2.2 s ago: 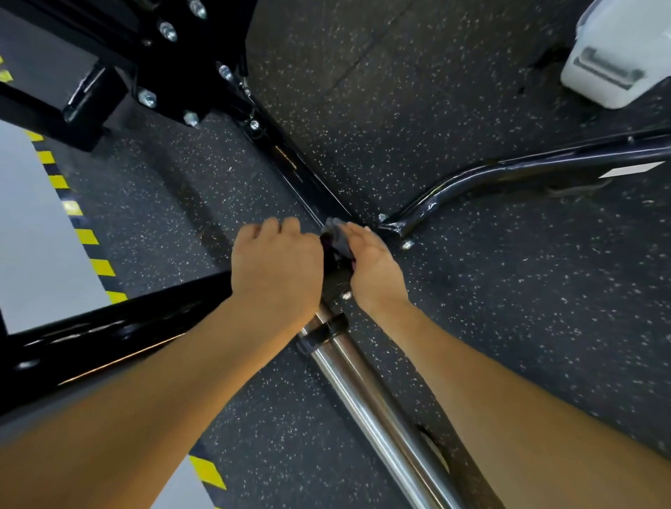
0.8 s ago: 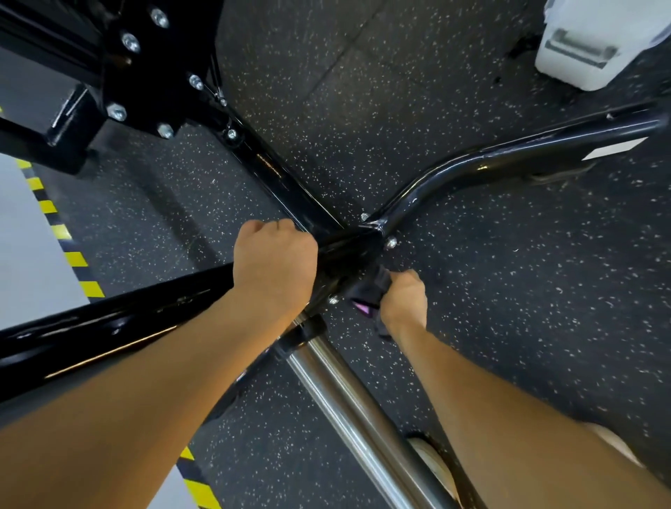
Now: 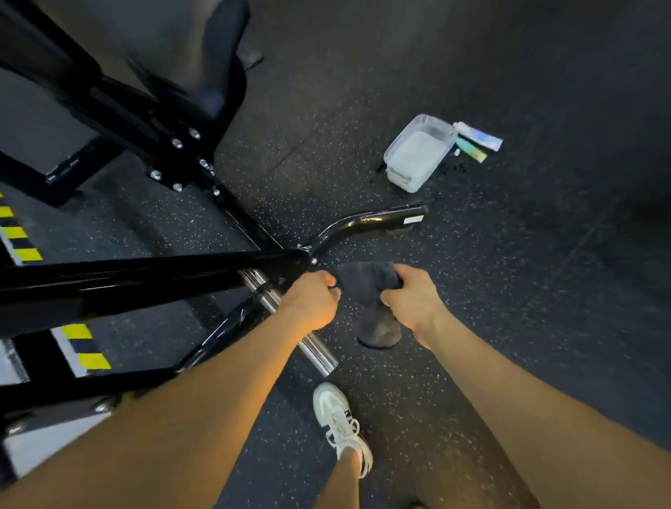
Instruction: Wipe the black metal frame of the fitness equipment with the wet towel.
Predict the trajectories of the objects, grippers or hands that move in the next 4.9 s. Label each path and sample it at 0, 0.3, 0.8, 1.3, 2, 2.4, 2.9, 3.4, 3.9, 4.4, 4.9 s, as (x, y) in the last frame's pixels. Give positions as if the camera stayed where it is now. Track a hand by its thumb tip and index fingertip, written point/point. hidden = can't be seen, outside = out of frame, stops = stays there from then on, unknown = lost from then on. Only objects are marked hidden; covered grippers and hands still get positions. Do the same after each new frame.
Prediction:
dark gray towel: (370, 296) (363, 426) hidden hidden hidden hidden hidden hidden hidden hidden hidden
left hand: (338, 286)/(333, 278) (294, 360)/(333, 365) unknown
right hand: (386, 300)/(372, 284) (397, 424)/(347, 400) unknown

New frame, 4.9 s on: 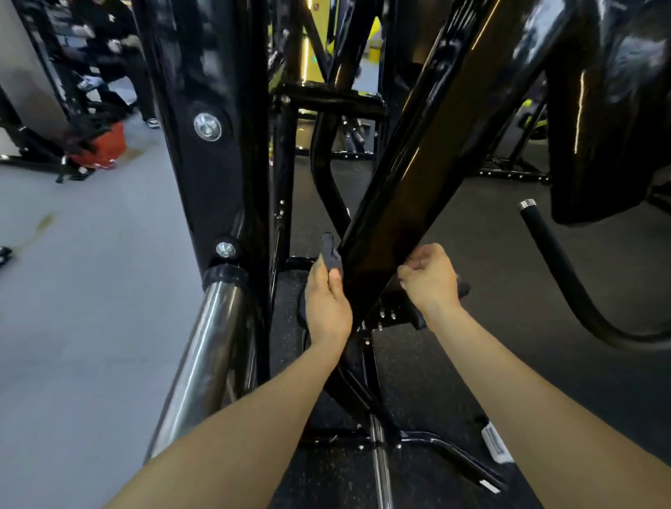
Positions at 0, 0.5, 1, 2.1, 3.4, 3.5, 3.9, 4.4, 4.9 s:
dark gray towel: (331, 254) (298, 321) (327, 400) (381, 433) (531, 207) (477, 160) outside outside outside
left hand: (331, 268)/(324, 248) (301, 331)/(297, 323) (307, 376)/(302, 370) (375, 410)/(373, 410) (545, 85)/(521, 83) (477, 32)/(466, 50) outside outside outside
right hand: (400, 266)/(408, 254) (355, 329)/(361, 322) (351, 387)/(355, 383) (412, 435)/(413, 425) (535, 125)/(541, 60) (458, 84)/(471, 18) outside outside outside

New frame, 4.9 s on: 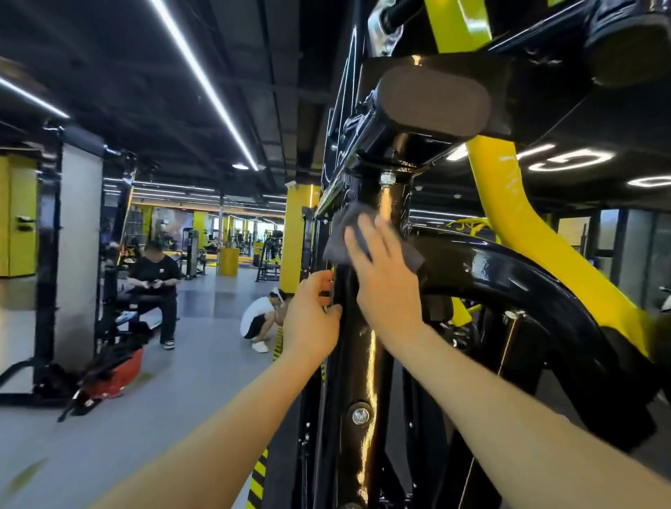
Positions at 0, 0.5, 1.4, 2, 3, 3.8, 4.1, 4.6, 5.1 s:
dark gray towel: (356, 236) (358, 259) (362, 266) (353, 327) (380, 453) (332, 491) (342, 469) (363, 405) (336, 480)
left hand: (336, 302)/(337, 275) (322, 305)/(328, 283) (323, 353)/(325, 329) (320, 407)/(327, 382) (333, 465)/(336, 429) (305, 505)/(303, 471) outside/(321, 480) outside/(332, 488) outside
right hand: (370, 271)/(355, 232) (375, 298)/(358, 256) (385, 293)/(369, 257) (375, 359)/(357, 326) (395, 463)/(386, 444) (347, 501)/(332, 488) (366, 478)/(347, 457) (380, 419)/(368, 388) (355, 485)/(337, 455)

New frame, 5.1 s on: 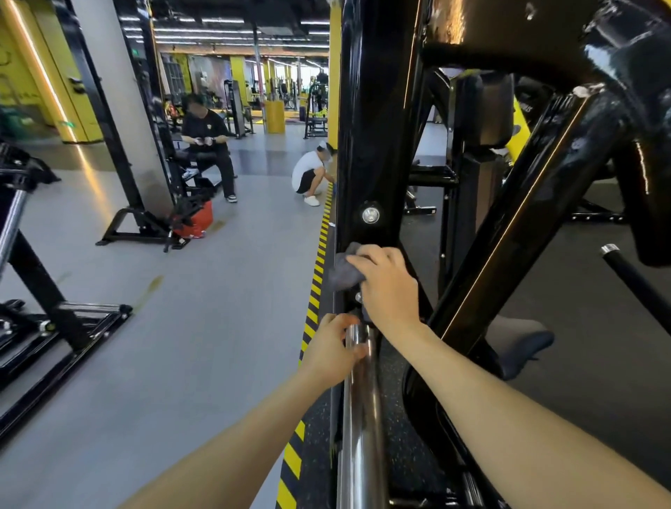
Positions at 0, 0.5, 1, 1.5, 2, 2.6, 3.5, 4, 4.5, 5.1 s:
dark gray towel: (347, 269) (364, 298) (386, 287) (389, 302) (383, 340) (421, 420) outside (337, 368) (345, 374) (358, 363)
left hand: (365, 343)/(356, 316) (373, 357)/(363, 326) (372, 356)/(363, 327) (373, 358)/(364, 330) (371, 358)/(363, 334) (347, 367)/(350, 354) (313, 395)/(324, 374) (324, 339)/(338, 327) (322, 350)/(345, 334) (316, 351)/(345, 334)
right hand: (364, 273)/(349, 251) (386, 312)/(366, 286) (395, 284)/(396, 259) (397, 299)/(393, 279) (394, 349)/(386, 329) (428, 432)/(437, 403) outside/(371, 494) (345, 371)/(363, 371) (336, 377)/(366, 374) (342, 372)/(369, 366)

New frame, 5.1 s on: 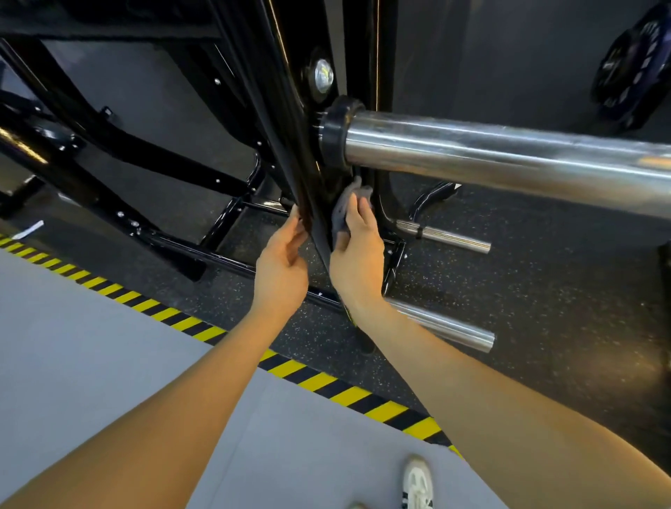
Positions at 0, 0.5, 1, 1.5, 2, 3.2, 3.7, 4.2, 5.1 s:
dark gray towel: (346, 208) (349, 195) (348, 213) (362, 268) (356, 281) (363, 294) (350, 235) (344, 280) (363, 326)
left hand: (297, 261)/(297, 207) (296, 263)/(298, 209) (301, 276)/(297, 218) (320, 289)/(313, 242) (317, 284)/(315, 240) (329, 308)/(327, 268) (321, 287)/(334, 257) (324, 301)/(331, 272) (331, 326)/(332, 298)
right hand: (346, 235)/(356, 196) (347, 209)/(355, 174) (340, 231)/(354, 196) (362, 265)/(363, 247) (358, 280)/(364, 249) (367, 291)/(366, 269) (354, 236)/(352, 196) (358, 282)/(348, 284) (378, 312)/(372, 308)

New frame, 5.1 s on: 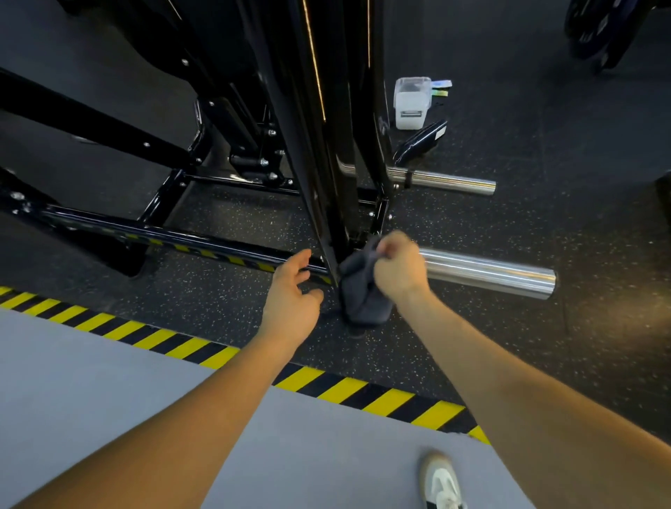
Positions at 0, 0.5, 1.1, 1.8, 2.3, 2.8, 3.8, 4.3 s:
dark gray towel: (362, 283) (343, 296) (339, 382) (361, 370) (355, 312) (349, 312) (370, 379) (327, 434)
left hand: (313, 289)/(309, 246) (315, 298)/(311, 254) (320, 360)/(321, 339) (347, 356)/(356, 348) (334, 316)/(335, 289) (336, 328)/(334, 297) (354, 355)/(355, 361) (338, 390)/(343, 377)
right hand: (382, 260)/(374, 254) (356, 287)/(349, 262) (345, 369)/(334, 352) (365, 355)/(357, 343) (364, 303)/(367, 278) (353, 320)/(365, 296) (385, 379)/(376, 357) (339, 446)/(322, 367)

